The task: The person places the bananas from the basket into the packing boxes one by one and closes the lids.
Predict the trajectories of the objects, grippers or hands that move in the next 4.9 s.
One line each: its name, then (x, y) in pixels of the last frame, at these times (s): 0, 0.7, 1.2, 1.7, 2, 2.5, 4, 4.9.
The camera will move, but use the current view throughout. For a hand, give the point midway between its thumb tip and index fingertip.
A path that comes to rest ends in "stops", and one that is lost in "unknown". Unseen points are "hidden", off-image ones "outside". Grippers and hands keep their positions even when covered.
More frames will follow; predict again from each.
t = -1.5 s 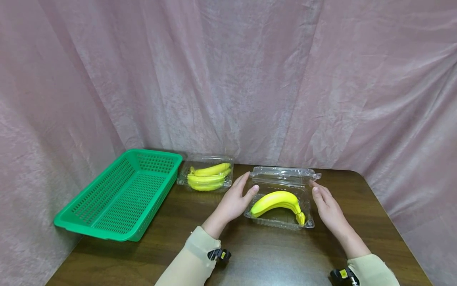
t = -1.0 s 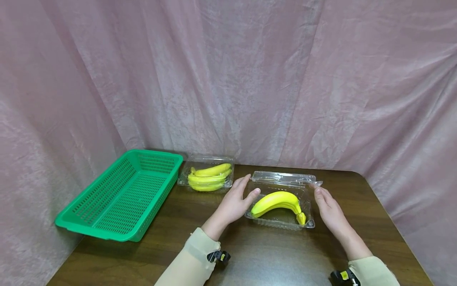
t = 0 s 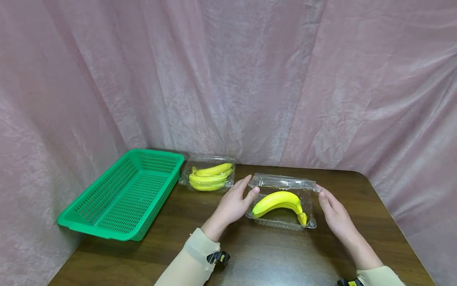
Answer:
right hand: (315, 188) (316, 189) (312, 188) (310, 189) (308, 193) (305, 195) (306, 198) (306, 211)

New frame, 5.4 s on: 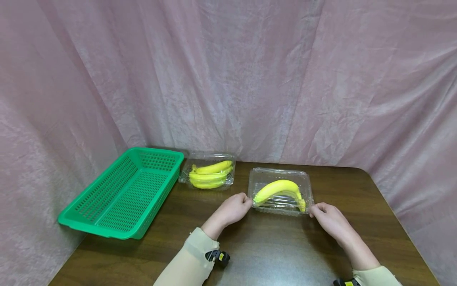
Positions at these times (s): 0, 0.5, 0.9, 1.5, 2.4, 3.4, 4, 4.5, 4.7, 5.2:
left hand: (246, 204) (247, 205) (247, 206) (246, 206) (246, 206) (245, 199) (245, 196) (248, 189) (250, 188) (254, 188)
right hand: (307, 210) (308, 210) (308, 212) (307, 212) (307, 210) (307, 206) (307, 202) (303, 198) (301, 198) (297, 200)

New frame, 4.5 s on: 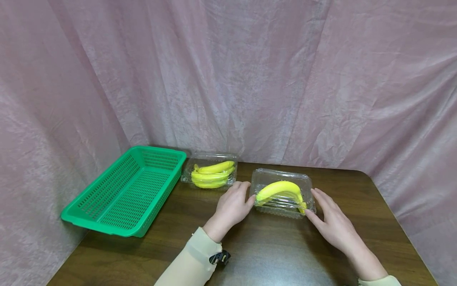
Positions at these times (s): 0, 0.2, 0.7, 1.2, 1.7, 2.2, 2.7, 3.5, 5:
clear plastic clamshell box with bananas: (283, 194) (283, 194) (283, 194) (283, 194) (282, 193) (282, 194) (280, 192) (277, 189) (270, 181)
left hand: (250, 189) (251, 189) (256, 189) (263, 193) (271, 201) (273, 205) (271, 204) (268, 200) (262, 190)
right hand: (304, 199) (303, 199) (299, 202) (297, 204) (296, 206) (295, 207) (294, 206) (291, 202) (283, 192)

